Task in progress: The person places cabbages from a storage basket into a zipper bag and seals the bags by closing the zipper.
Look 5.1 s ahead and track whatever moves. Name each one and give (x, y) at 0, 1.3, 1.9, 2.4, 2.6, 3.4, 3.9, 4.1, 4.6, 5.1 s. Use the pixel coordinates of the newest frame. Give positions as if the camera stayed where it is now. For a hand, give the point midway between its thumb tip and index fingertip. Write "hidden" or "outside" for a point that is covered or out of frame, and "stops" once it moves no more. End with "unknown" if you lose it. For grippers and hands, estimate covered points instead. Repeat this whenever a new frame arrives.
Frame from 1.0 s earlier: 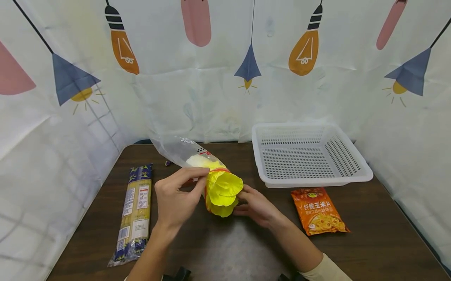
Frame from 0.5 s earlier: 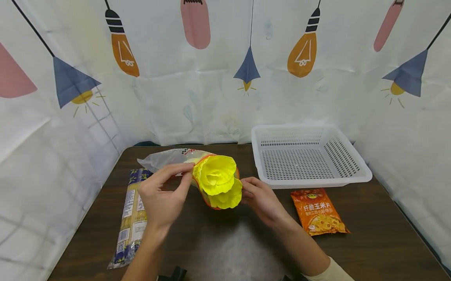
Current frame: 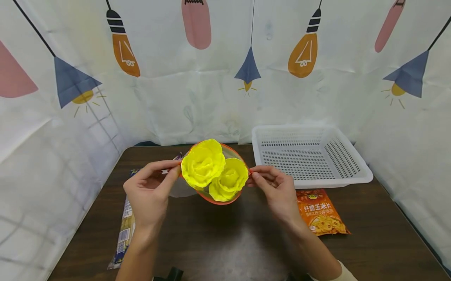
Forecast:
clear zipper bag with red seal: (210, 178) (220, 183) (222, 182) (219, 181) stops
larger yellow cabbage: (203, 165) (207, 184) (210, 183) (206, 185) (206, 185) (205, 188) stops
smaller yellow cabbage: (229, 180) (237, 187) (238, 187) (235, 188) (235, 188) (237, 195) stops
left hand: (169, 167) (164, 166) (164, 158) (163, 159) (162, 159) (167, 159) (167, 160) (167, 160) (166, 161) (162, 161)
right hand: (245, 174) (268, 158) (272, 153) (266, 158) (258, 162) (179, 156) (171, 159) (171, 161) (174, 161) (182, 159)

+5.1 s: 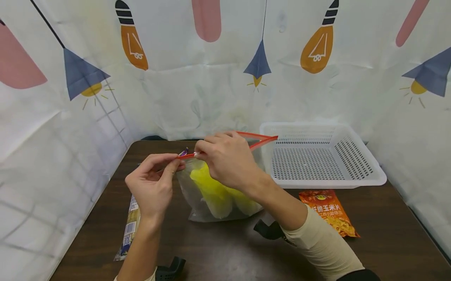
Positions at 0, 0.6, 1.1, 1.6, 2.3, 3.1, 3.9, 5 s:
clear zipper bag with red seal: (225, 180) (225, 182) (225, 183) (224, 183) (222, 182) (221, 180) (222, 141) (224, 182)
larger yellow cabbage: (213, 188) (211, 187) (211, 186) (209, 185) (208, 185) (206, 183) (209, 144) (211, 182)
smaller yellow cabbage: (245, 198) (244, 194) (241, 188) (241, 187) (239, 186) (237, 184) (236, 145) (239, 180)
left hand: (169, 157) (166, 157) (163, 157) (160, 156) (156, 156) (153, 155) (165, 119) (168, 209)
right hand: (189, 156) (201, 156) (224, 153) (243, 152) (257, 153) (271, 149) (264, 114) (267, 205)

